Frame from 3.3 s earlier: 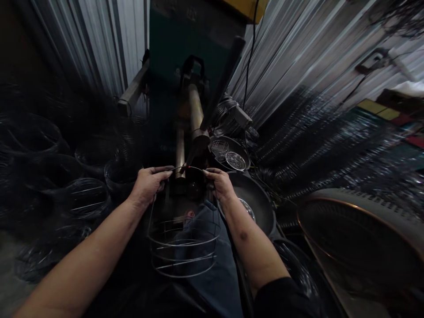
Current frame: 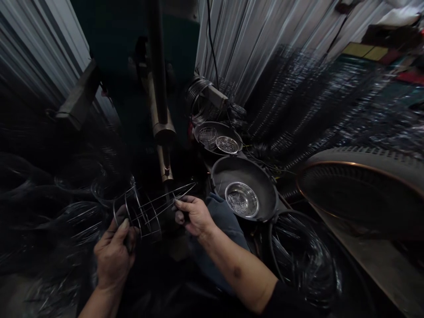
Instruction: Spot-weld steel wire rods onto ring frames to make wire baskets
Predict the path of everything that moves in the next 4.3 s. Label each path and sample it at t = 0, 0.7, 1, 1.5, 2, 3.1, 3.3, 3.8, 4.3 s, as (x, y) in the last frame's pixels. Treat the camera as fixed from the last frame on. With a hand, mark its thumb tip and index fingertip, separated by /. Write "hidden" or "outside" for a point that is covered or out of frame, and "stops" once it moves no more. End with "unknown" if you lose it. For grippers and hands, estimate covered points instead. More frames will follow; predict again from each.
round wire basket frame: (149, 210) (166, 210) (165, 215) (163, 202) (161, 190) (148, 189) (149, 191) (150, 221) (152, 262)
short steel wire piece: (174, 197) (168, 197) (169, 207) (173, 195) (168, 177) hidden hidden hidden hidden
left hand: (130, 218)/(127, 207) (146, 215)/(131, 201) (166, 220)/(167, 206) (162, 204)/(162, 191) (159, 185)/(158, 178) (157, 174)/(155, 174) (158, 176)/(155, 176) unknown
right hand: (174, 201)/(177, 203) (169, 199)/(171, 199) (170, 209)/(173, 210) (173, 197)/(176, 199) (168, 179)/(171, 182) (145, 213)/(144, 209) (148, 226)/(146, 217) (186, 259)/(188, 251) (166, 264)/(166, 259)

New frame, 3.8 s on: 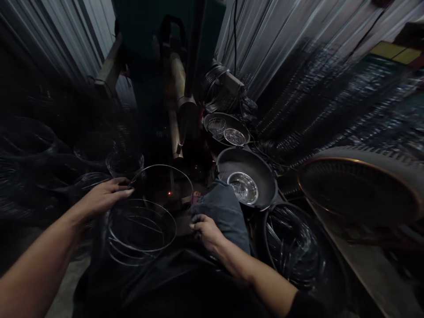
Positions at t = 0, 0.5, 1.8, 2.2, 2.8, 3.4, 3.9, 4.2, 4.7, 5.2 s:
round wire basket frame: (164, 184) (165, 213) (182, 213) (181, 214) (178, 210) (170, 185) (169, 167) (170, 162) (167, 162) (164, 162)
short steel wire piece: hidden hidden hidden hidden (236, 196) (184, 180) (183, 162) (182, 153) (181, 148) hidden
right hand: (190, 223)/(192, 218) (178, 214)/(175, 214) (240, 190)/(242, 189) (234, 190)/(236, 189) (239, 199)/(239, 197) (183, 184)/(183, 186) (183, 162)/(183, 167) (182, 154)/(182, 159) (180, 147)/(181, 152) (161, 175)/(159, 173)

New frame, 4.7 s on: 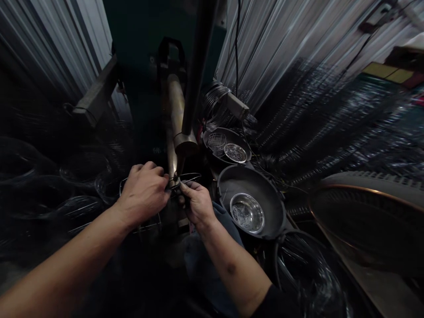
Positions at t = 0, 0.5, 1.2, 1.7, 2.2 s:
round wire basket frame: (161, 199) (158, 199) (166, 227) hidden hidden
left hand: (169, 187)/(165, 187) (168, 182)/(162, 180) (159, 228)/(150, 220) outside unknown
right hand: (178, 183)/(179, 185) (153, 221)/(152, 214) (177, 279)/(170, 258) (183, 271)/(186, 264) (177, 271)/(179, 270)

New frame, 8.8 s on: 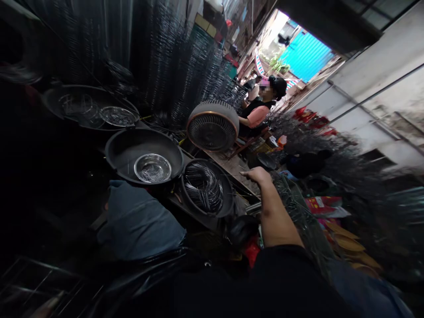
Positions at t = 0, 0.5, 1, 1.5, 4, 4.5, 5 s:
thin steel wire rod: hidden hidden (131, 155) (29, 148) (8, 136) stops
right hand: (240, 171)/(247, 177) (148, 171)/(157, 169) (130, 159)/(138, 157) (23, 165)/(52, 164) (3, 152)/(35, 153) (6, 149)/(34, 150) (6, 149)/(34, 150)

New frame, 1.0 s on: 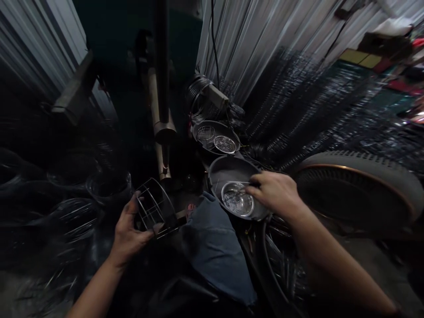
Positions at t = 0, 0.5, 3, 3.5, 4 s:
round wire basket frame: (161, 208) (167, 190) (163, 178) (165, 178) (167, 178)
thin steel wire rod: (244, 183) (196, 158) (193, 151) stops
left hand: (160, 220)/(138, 191) (157, 208)/(138, 180) unknown
right hand: (243, 187)/(248, 187) (191, 167)/(198, 170) (190, 159)/(195, 161) stops

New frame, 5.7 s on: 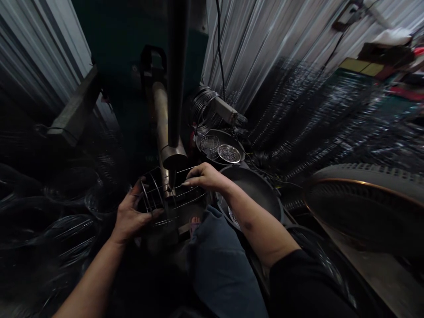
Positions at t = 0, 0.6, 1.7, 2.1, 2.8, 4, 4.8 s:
round wire basket frame: (169, 193) (170, 192) (171, 195) (171, 194) (172, 193) (171, 272) (166, 245)
left hand: (162, 207)/(143, 178) (164, 204)/(145, 177) (161, 210)/(144, 181) (162, 209)/(144, 180) (162, 204)/(145, 180) (149, 307)/(146, 269) unknown
right hand: (182, 185)/(185, 183) (182, 182)/(185, 180) (197, 179)/(199, 178) (197, 177)/(200, 177) (197, 172)/(200, 171) (161, 258)/(167, 255) (180, 210)/(179, 216)

